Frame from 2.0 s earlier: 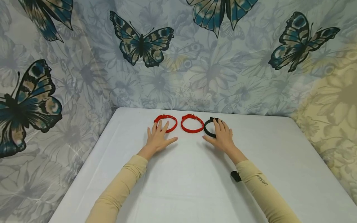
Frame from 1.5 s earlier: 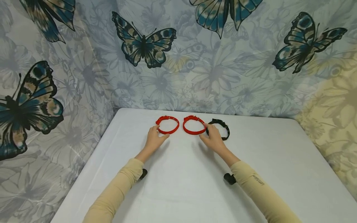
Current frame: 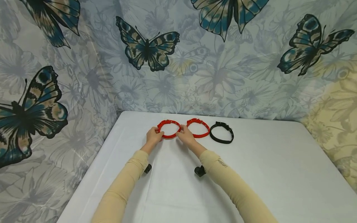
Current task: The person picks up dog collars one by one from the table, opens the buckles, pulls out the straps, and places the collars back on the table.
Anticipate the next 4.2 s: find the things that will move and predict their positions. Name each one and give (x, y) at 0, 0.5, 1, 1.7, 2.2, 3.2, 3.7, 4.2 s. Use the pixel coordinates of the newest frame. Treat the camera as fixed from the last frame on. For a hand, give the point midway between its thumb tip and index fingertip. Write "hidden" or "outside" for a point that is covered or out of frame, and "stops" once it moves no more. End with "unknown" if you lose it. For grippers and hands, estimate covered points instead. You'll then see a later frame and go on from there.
red dog collar: (169, 129) (170, 132) (182, 140) (198, 157) (202, 167) stops
left hand: (165, 131) (165, 133) (176, 141) (192, 162) (194, 172) (195, 173) (195, 169) (195, 168)
right hand: (183, 129) (187, 130) (198, 141) (215, 162) (219, 174) (220, 173) stops

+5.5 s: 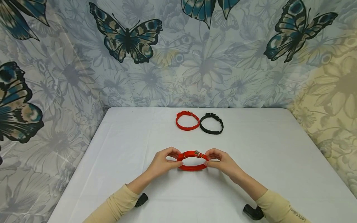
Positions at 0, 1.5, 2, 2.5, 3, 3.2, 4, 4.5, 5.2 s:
left hand: (187, 160) (193, 158) stops
right hand: (210, 161) (204, 156) (200, 158) (199, 160) (199, 160) (200, 159) (200, 157) (197, 159) (199, 154)

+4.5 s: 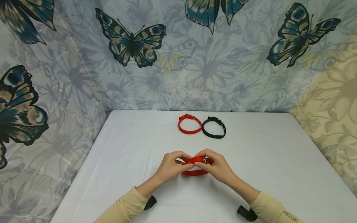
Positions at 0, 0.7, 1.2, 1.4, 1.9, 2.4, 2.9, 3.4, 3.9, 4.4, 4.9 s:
red dog collar: (195, 166) (197, 168) (196, 170) (196, 170) (193, 170) (190, 171) (190, 171) (190, 170) (188, 169) (188, 169) (191, 172)
left hand: (199, 163) (199, 162) (199, 160) (199, 159) (199, 158) (202, 160) (201, 160) (200, 160) (198, 159) (195, 157) (192, 158)
right hand: (199, 163) (201, 158) (205, 150) (203, 154) (203, 153) (203, 152) (202, 152) (201, 153) (202, 159) (202, 164) (204, 164)

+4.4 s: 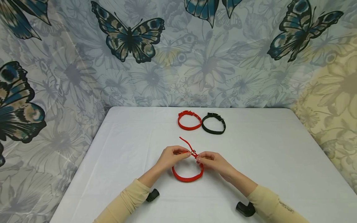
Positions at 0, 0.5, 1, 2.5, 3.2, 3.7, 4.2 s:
red dog collar: (188, 166) (191, 168) (191, 168) (197, 169) (197, 170) (196, 168) (197, 156)
left hand: (195, 154) (192, 155) (190, 155) (193, 155) (190, 153) (184, 147) (175, 139)
right hand: (202, 160) (204, 160) (205, 160) (203, 153) (207, 155) (214, 151) (230, 137)

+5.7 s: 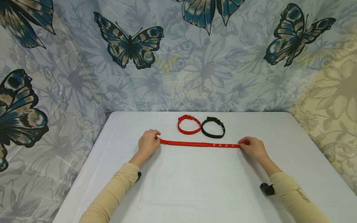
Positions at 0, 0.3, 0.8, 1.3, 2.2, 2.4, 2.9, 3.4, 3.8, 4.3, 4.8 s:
red dog collar: (190, 125) (190, 125) (190, 125) (190, 125) (190, 125) (190, 125) (189, 126) (188, 125) (187, 126) (188, 127) (192, 139)
left hand: (163, 138) (163, 139) (163, 143) (166, 142) (181, 127) (183, 125) (182, 125) (183, 125) (182, 124) (182, 127) (184, 140)
right hand: (245, 144) (246, 146) (246, 146) (242, 143) (210, 134) (208, 132) (206, 131) (203, 130) (203, 130) (204, 131) (206, 145)

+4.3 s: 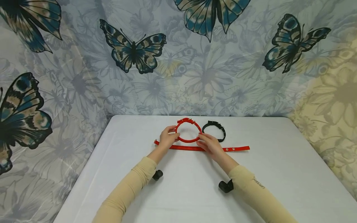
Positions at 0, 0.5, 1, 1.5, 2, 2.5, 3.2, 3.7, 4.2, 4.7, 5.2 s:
red dog collar: (189, 131) (192, 142) (192, 151) (192, 158) (192, 162) stops
left hand: (183, 130) (185, 143) (185, 154) (184, 163) (185, 166) (185, 167) (185, 165) (185, 163) (185, 163) (187, 160) (187, 160)
right hand: (205, 134) (206, 149) (207, 157) (207, 164) (208, 168) (209, 167) (209, 165) (209, 163) (210, 161) stops

